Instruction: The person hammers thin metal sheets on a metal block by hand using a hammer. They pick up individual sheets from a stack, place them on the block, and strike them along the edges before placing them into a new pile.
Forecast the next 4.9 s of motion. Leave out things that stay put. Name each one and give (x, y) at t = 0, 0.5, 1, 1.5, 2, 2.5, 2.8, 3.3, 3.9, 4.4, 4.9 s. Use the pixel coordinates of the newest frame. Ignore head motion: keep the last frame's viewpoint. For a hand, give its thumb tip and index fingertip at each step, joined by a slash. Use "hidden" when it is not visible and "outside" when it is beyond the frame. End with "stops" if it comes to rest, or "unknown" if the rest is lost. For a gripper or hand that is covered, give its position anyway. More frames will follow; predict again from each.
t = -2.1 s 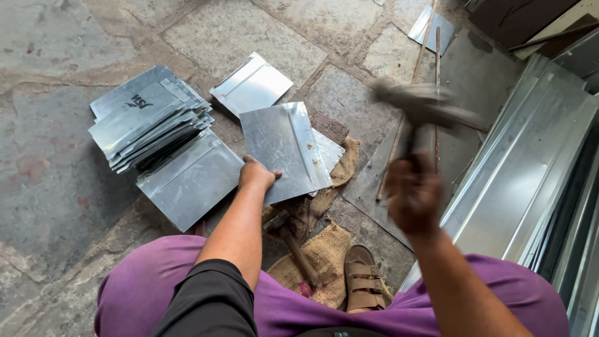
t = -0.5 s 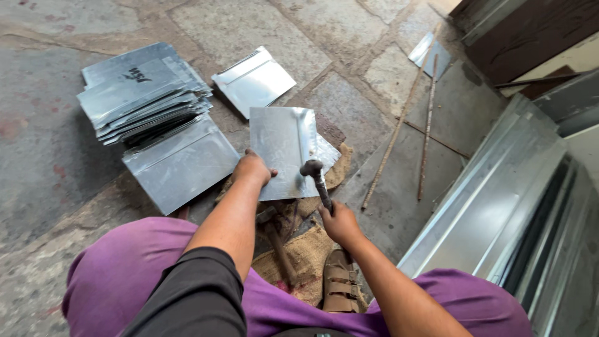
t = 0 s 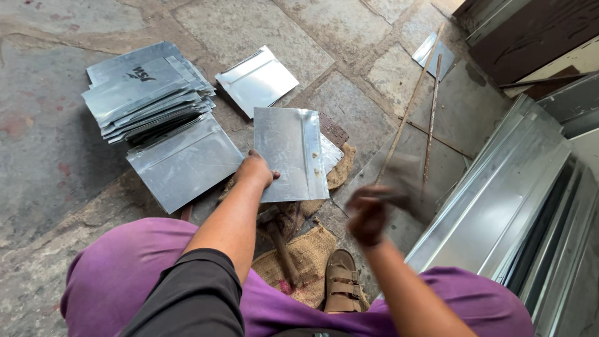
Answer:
hammer with dark handle: (398, 197) (506, 179) (396, 135) (353, 151) (319, 177) (382, 184) (375, 130) (313, 163) (333, 161) (339, 164) (399, 168)
metal sheet with riveted folded edge: (290, 154) (293, 156) (293, 157) (292, 157) (289, 161) (292, 163) (290, 164) (289, 167) stops
left hand: (279, 175)/(251, 158) (281, 176)/(253, 157) (281, 176)/(253, 155) (279, 176)/(251, 155) (279, 181)/(248, 144) (278, 184)/(252, 143) (276, 187)/(254, 144) (274, 189)/(256, 145) (272, 191)/(257, 146) stops
right hand: (361, 195)/(358, 194) (430, 191)/(416, 177) (386, 172)/(372, 178) (359, 174)/(348, 192) (333, 189)/(330, 200) (360, 191)/(352, 194) (376, 161)/(363, 178) (327, 181)/(330, 187) (336, 181)/(336, 185) (340, 181)/(340, 180) (363, 166)/(359, 174)

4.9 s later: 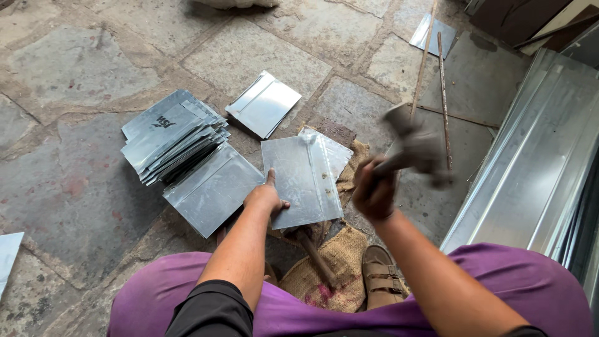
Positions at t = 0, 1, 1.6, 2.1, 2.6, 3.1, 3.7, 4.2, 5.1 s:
hammer with dark handle: (397, 161) (361, 131) (323, 156) (336, 162) (332, 163) (363, 141) (398, 96) (354, 102) (329, 146)
right hand: (361, 166)/(359, 174) (360, 159)/(356, 172) (334, 178)/(337, 184) (341, 179)/(343, 185) (338, 180)/(342, 183) (347, 166)/(349, 166) (374, 137)/(370, 139) (349, 142)/(350, 148) (336, 166)/(340, 169)

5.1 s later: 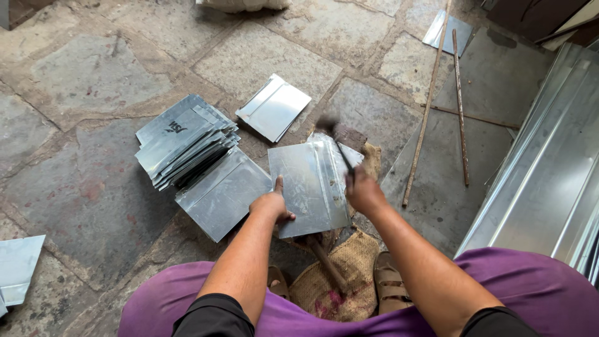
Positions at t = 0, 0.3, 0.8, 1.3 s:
hammer with dark handle: (341, 150) (357, 111) (348, 126) (332, 152)
right hand: (348, 170)/(352, 173) (355, 151)/(356, 153) (351, 161)/(354, 164) (343, 177)/(348, 177)

